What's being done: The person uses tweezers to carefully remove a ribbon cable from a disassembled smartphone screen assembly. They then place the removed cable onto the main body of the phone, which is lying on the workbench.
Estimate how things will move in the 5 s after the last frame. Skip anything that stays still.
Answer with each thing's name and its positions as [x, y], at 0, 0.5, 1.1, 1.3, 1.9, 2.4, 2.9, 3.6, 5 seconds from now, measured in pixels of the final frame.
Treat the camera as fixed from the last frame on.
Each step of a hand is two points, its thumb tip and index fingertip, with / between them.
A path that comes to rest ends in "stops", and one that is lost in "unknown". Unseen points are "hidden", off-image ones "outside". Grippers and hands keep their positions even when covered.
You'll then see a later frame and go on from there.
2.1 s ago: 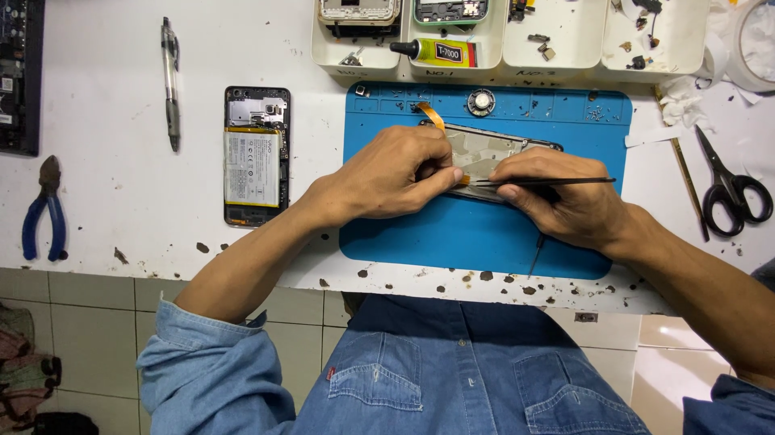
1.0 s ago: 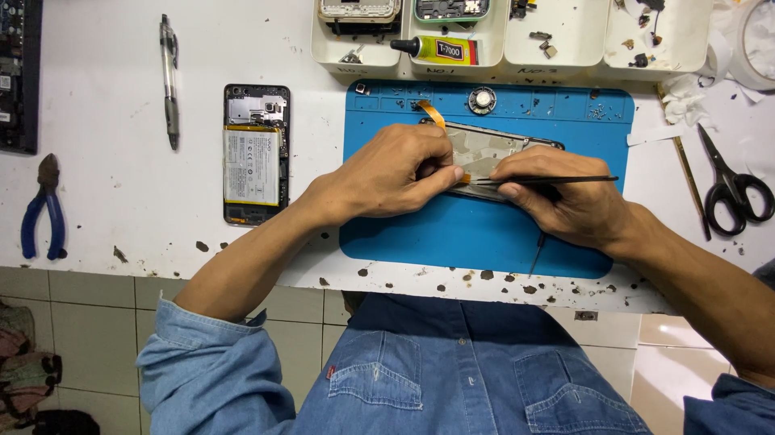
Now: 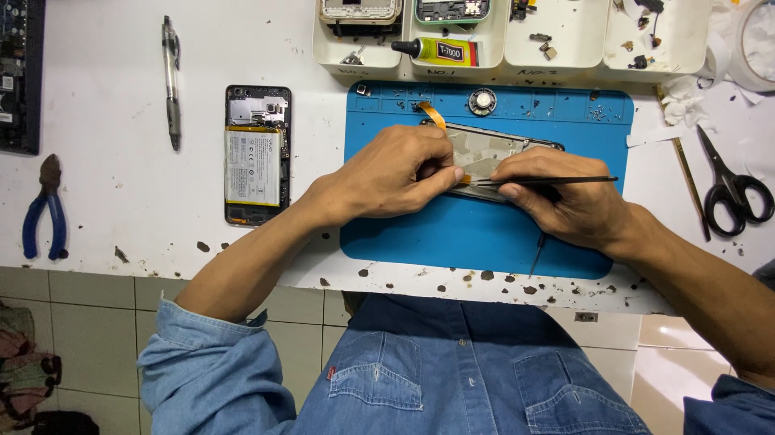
black tweezers: [547, 180] [547, 180] [547, 182] [546, 182] [549, 176] [549, 179] [548, 179] [551, 177] [563, 178]
right hand: [500, 181]/[492, 178] [501, 182]/[491, 177] [501, 183]/[492, 179] [502, 182]/[492, 179] [505, 178]/[496, 174] [506, 179]/[497, 177] [504, 180]/[495, 179] [505, 178]/[498, 178] [512, 183]/[508, 173]

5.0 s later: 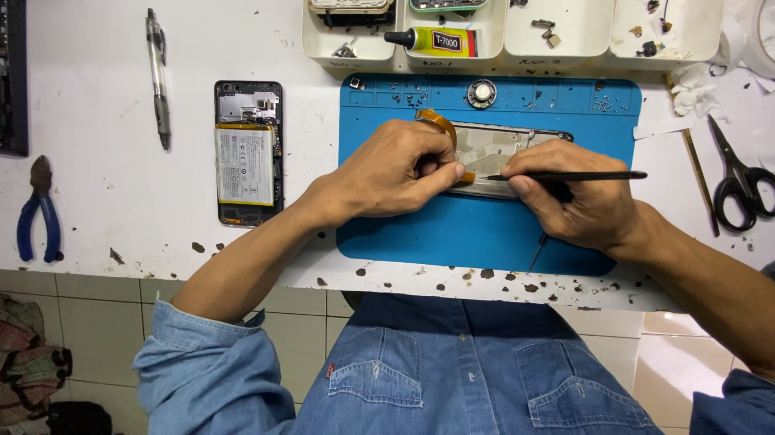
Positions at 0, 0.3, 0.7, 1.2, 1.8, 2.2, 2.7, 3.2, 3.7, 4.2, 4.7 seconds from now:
left hand: [464, 169]/[434, 182] [456, 168]/[443, 184] [457, 167]/[447, 180] [456, 167]/[440, 179] [454, 167]/[440, 180] [487, 182]/[452, 180] [465, 174]/[446, 175] [462, 174]/[439, 179] stops
right hand: [512, 181]/[508, 170] [507, 174]/[501, 174] [506, 174]/[497, 175] [505, 174]/[496, 175] [499, 176]/[491, 177] [498, 190]/[495, 181] stops

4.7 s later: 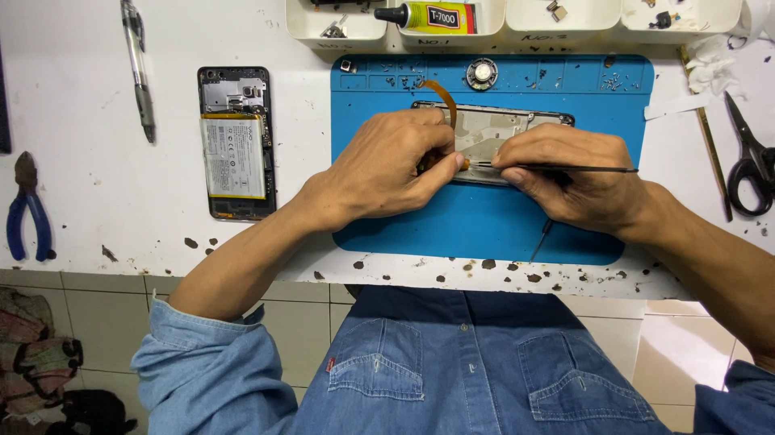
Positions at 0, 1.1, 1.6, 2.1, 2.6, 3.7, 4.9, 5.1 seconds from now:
black tweezers: [557, 167] [556, 168] [554, 169] [553, 170] [552, 171] [571, 143] [554, 157] [551, 159]
right hand: [501, 175]/[496, 165] [500, 173]/[496, 167] [498, 174]/[494, 167] [498, 176]/[494, 170] [497, 180]/[492, 170] [515, 157]/[508, 139] [503, 158]/[495, 156] [504, 161]/[494, 159]

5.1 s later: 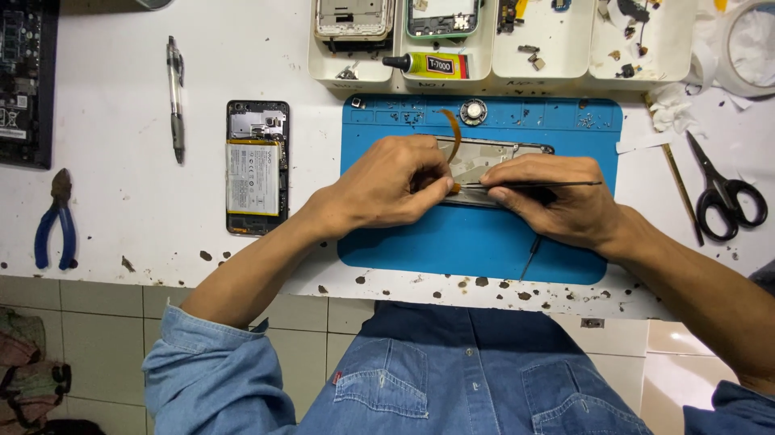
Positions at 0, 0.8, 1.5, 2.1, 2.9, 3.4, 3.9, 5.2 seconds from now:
black tweezers: [533, 184] [534, 188] [533, 187] [533, 192] [533, 193] [534, 196] [531, 201] [527, 201]
orange ribbon cable: [458, 133] [467, 150] [465, 133] [459, 134] [452, 133] [453, 137] [442, 140] [445, 140]
left hand: [447, 179]/[443, 187] [464, 185]/[450, 191] [457, 182]/[446, 189] [455, 178]/[440, 187] [450, 179]/[436, 190] [451, 183]/[438, 192] stops
right hand: [493, 185]/[483, 183] [492, 189]/[483, 187] [493, 188]/[482, 188] [493, 190]/[483, 191] [491, 190]/[482, 192] [489, 194]/[480, 191] [487, 197]/[479, 195] [484, 204]/[480, 193]

